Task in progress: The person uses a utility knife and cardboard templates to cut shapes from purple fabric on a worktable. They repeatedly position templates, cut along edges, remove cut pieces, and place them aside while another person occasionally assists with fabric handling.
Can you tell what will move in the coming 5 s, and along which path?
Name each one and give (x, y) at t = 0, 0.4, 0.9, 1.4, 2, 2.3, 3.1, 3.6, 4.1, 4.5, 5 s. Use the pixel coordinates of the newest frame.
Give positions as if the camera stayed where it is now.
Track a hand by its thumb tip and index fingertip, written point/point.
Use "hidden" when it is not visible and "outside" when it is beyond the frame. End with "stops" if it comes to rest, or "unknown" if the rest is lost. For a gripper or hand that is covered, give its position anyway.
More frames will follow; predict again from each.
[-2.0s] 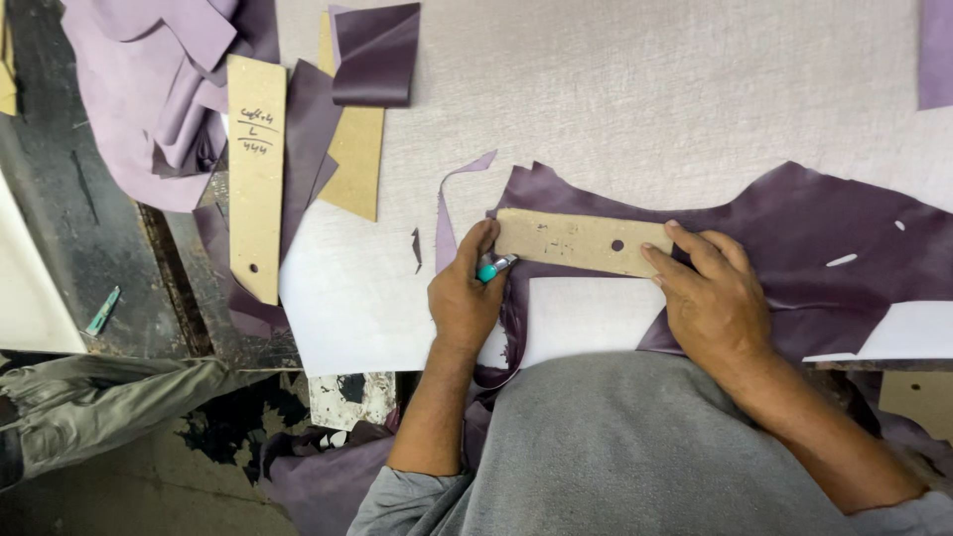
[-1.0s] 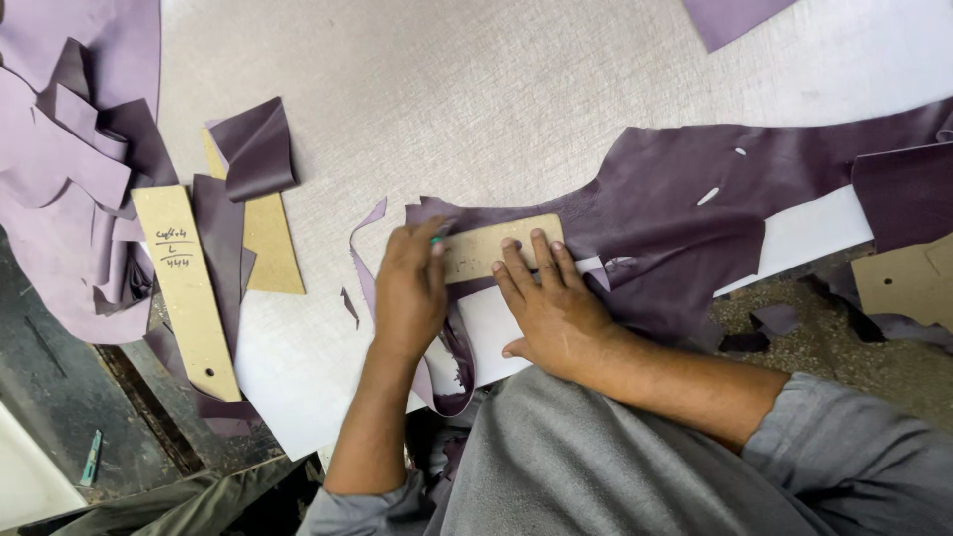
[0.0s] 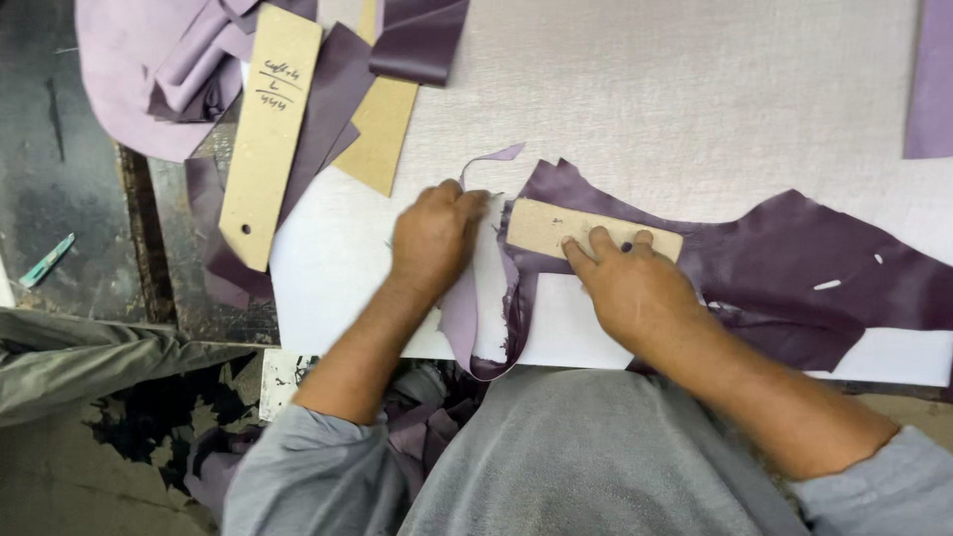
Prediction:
teal utility knife: (488, 199) (521, 241) (564, 297) (573, 301) (583, 306) (539, 270) (548, 193) (222, 271) (152, 302) (390, 221) (694, 222)
small cardboard template with hole: (593, 237) (577, 228) (577, 241) (575, 240) (578, 243) (588, 243) (601, 276) (601, 276) (587, 299) (587, 312) (824, 240)
rectangular purple leather strip: hidden hidden hidden hidden hidden hidden (580, 234) (232, 220) (226, 246) stops
left hand: (474, 214)/(483, 198) (503, 231)/(504, 206) (567, 309)/(565, 278) (672, 272)/(666, 239) (624, 318)/(649, 282) (583, 290)/(607, 268) (525, 205)/(531, 186) (226, 238)/(222, 240) (189, 275)/(120, 274) (390, 229)/(383, 205) (661, 253)/(680, 216)
right hand: (584, 289)/(567, 235) (589, 250)/(533, 227) (576, 228)/(557, 222) (585, 224)/(548, 212) (591, 221)/(544, 214) (598, 216)/(549, 214) (650, 254)/(651, 185) (667, 247)/(667, 180) (619, 334)/(626, 286) (611, 350)/(620, 314) (827, 260)/(850, 233)

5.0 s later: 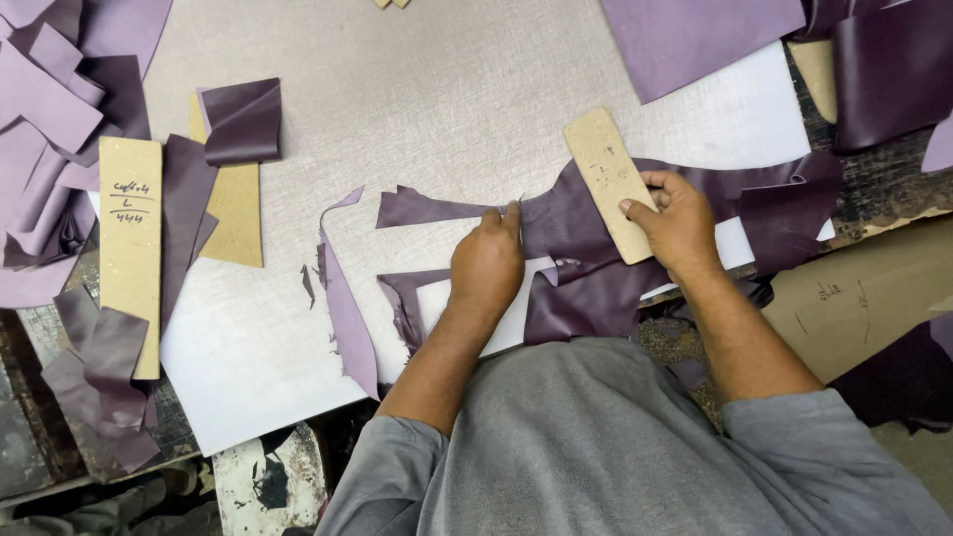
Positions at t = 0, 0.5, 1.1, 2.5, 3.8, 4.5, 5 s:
teal utility knife: (520, 204) (375, 321) outside (497, 307) (352, 297) (327, 347) (247, 306)
small cardboard template with hole: (614, 185) (510, 123) (369, 369) hidden (251, 224) (251, 224) (237, 220)
dark purple leather sheet: (603, 253) (603, 253) (603, 253) (664, 213) (445, 197) (402, 235) (441, 218)
long ragged purple leather offcut: (365, 342) (397, 319) hidden hidden hidden hidden hidden
left hand: (505, 236)/(509, 203) (384, 337)/(370, 314) outside (532, 292)/(515, 289) (374, 290)/(367, 295) (353, 354)/(332, 326) (270, 304)/(226, 292)
right hand: (620, 198)/(630, 173) (519, 141)/(516, 99) (385, 353)/(359, 341) (521, 206)/(525, 178) (615, 213)/(630, 202) (407, 371)/(370, 302) (459, 248)/(443, 179)

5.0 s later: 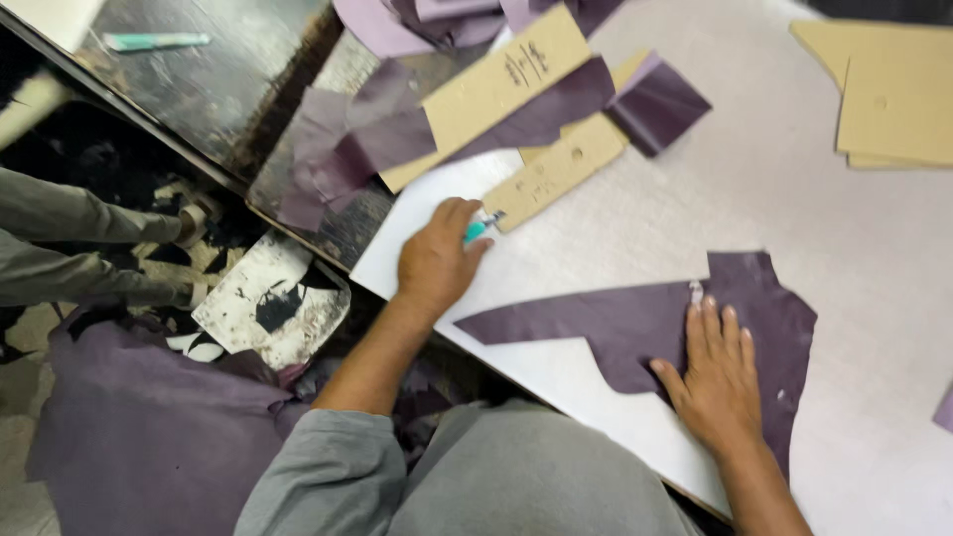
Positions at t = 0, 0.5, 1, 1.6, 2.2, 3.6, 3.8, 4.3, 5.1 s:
teal utility knife: (476, 229) (480, 229) (533, 348) (526, 338) (528, 327) (532, 324) (525, 334) (507, 334) (665, 232)
small cardboard template with hole: (554, 173) (555, 195) (612, 319) (615, 317) (614, 308) (618, 305) (624, 311) (626, 317) (635, 325)
dark purple leather sheet: (692, 342) (690, 352) (744, 349) stops
left hand: (491, 245)/(478, 204) (511, 250)/(476, 200) (549, 350)/(546, 303) (550, 344)/(534, 294) (553, 338)/(538, 285) (550, 332)/(538, 291) (545, 339)/(538, 297) (533, 339)/(523, 294) (683, 316)/(687, 308)
right hand: (648, 358)/(696, 302) (670, 373)/(710, 326) (667, 343)/(670, 329) (669, 334)/(666, 307) (666, 322)/(660, 298) (592, 368)/(598, 326) (590, 380)/(598, 336) (584, 388)/(585, 336) (581, 391)/(586, 339)

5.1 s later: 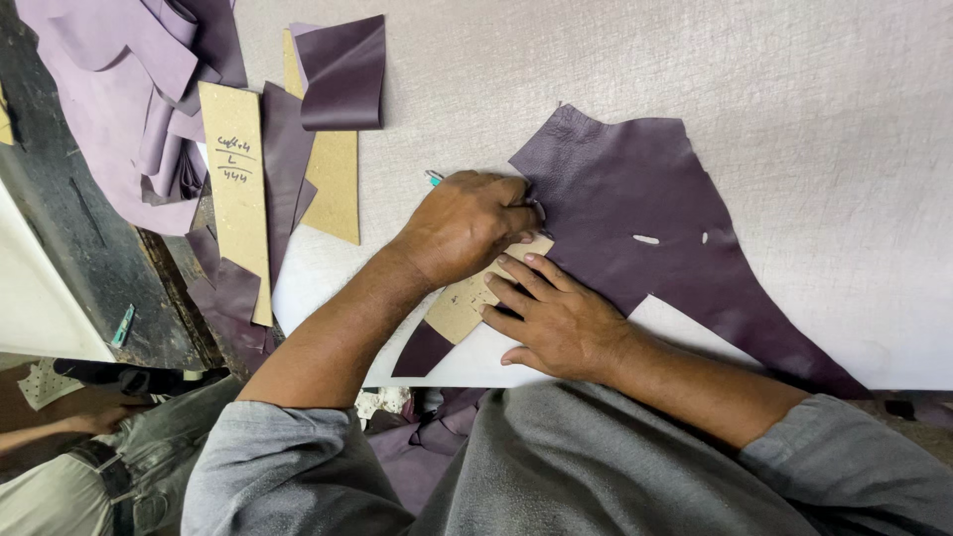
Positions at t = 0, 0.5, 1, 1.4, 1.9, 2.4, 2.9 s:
teal utility knife: (439, 180) (379, 157) (416, 362) (434, 322) (472, 358) (474, 340) (491, 339)
small cardboard template with hole: (482, 290) (488, 276) (483, 273) (487, 271) (489, 271) (479, 285) (489, 285)
left hand: (531, 234)/(531, 221) (472, 191)/(483, 182) (423, 351)/(406, 340) (441, 329)/(424, 317) (476, 364)/(467, 350) (470, 371)/(471, 344) (548, 275)/(549, 242)
right hand: (502, 365)/(484, 309) (504, 362)/(487, 305) (489, 357)/(456, 320) (487, 334)/(452, 317) (489, 332)/(453, 315) (489, 272)/(476, 272) (494, 256)/(475, 272)

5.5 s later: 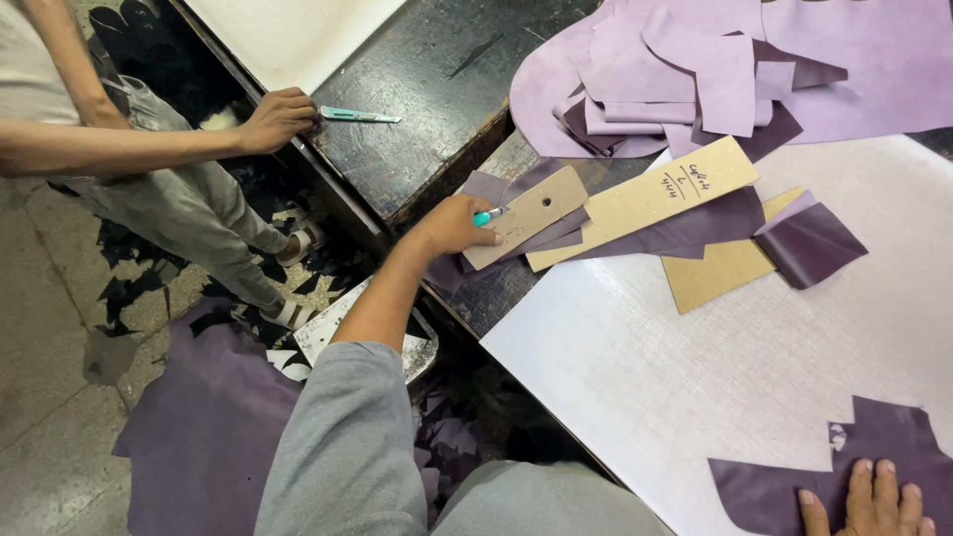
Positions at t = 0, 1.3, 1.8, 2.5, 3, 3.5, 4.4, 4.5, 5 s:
teal utility knife: (484, 217) (455, 204) (438, 220) (565, 402) (597, 503) (712, 464) (777, 519) outside outside
small cardboard template with hole: (524, 217) (475, 189) (472, 203) (617, 379) (642, 466) (768, 433) (846, 514) (844, 515) (844, 500)
dark purple leather sheet: (849, 476) hidden hidden (857, 488) (900, 532) (913, 522) outside outside outside
rectangular purple leather strip: (536, 238) (498, 211) (489, 254) stops
left hand: (511, 247)/(501, 212) (480, 212)/(459, 176) (469, 213)/(466, 195) (597, 411)/(577, 389) (632, 495)/(627, 483) (751, 466)/(740, 455) (795, 532)/(788, 492) outside/(784, 513) outside/(764, 524)

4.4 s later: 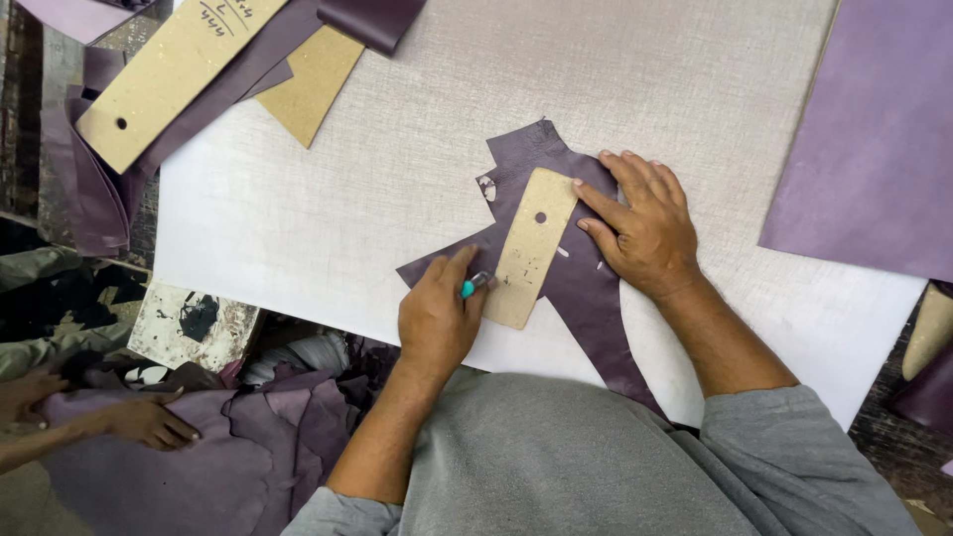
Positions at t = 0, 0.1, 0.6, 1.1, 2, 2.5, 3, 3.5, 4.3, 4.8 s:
teal utility knife: (471, 286) (466, 318) (459, 324) (449, 319) (450, 318) (444, 306) (533, 165) (458, 126) hidden hidden
small cardboard template with hole: (530, 247) (530, 248) (528, 236) (523, 236) (521, 236) (517, 233) (516, 241) (516, 245) (514, 238) (514, 237)
left hand: (488, 287)/(474, 257) (482, 310)/(476, 277) (474, 312)/(470, 294) (470, 306)/(463, 299) (469, 303)/(461, 296) (466, 294)/(454, 279) (531, 178)/(542, 161) (530, 170)/(548, 165) (510, 180)/(513, 154) (445, 344)/(448, 315)
right hand: (577, 230)/(579, 188) (572, 237)/(568, 205) (557, 239)/(567, 202) (565, 219)/(562, 200) (580, 207)/(563, 197) (531, 246)/(561, 190) (509, 261)/(528, 213) (501, 271)/(516, 221) (496, 298)/(534, 199) (498, 298)/(531, 201)

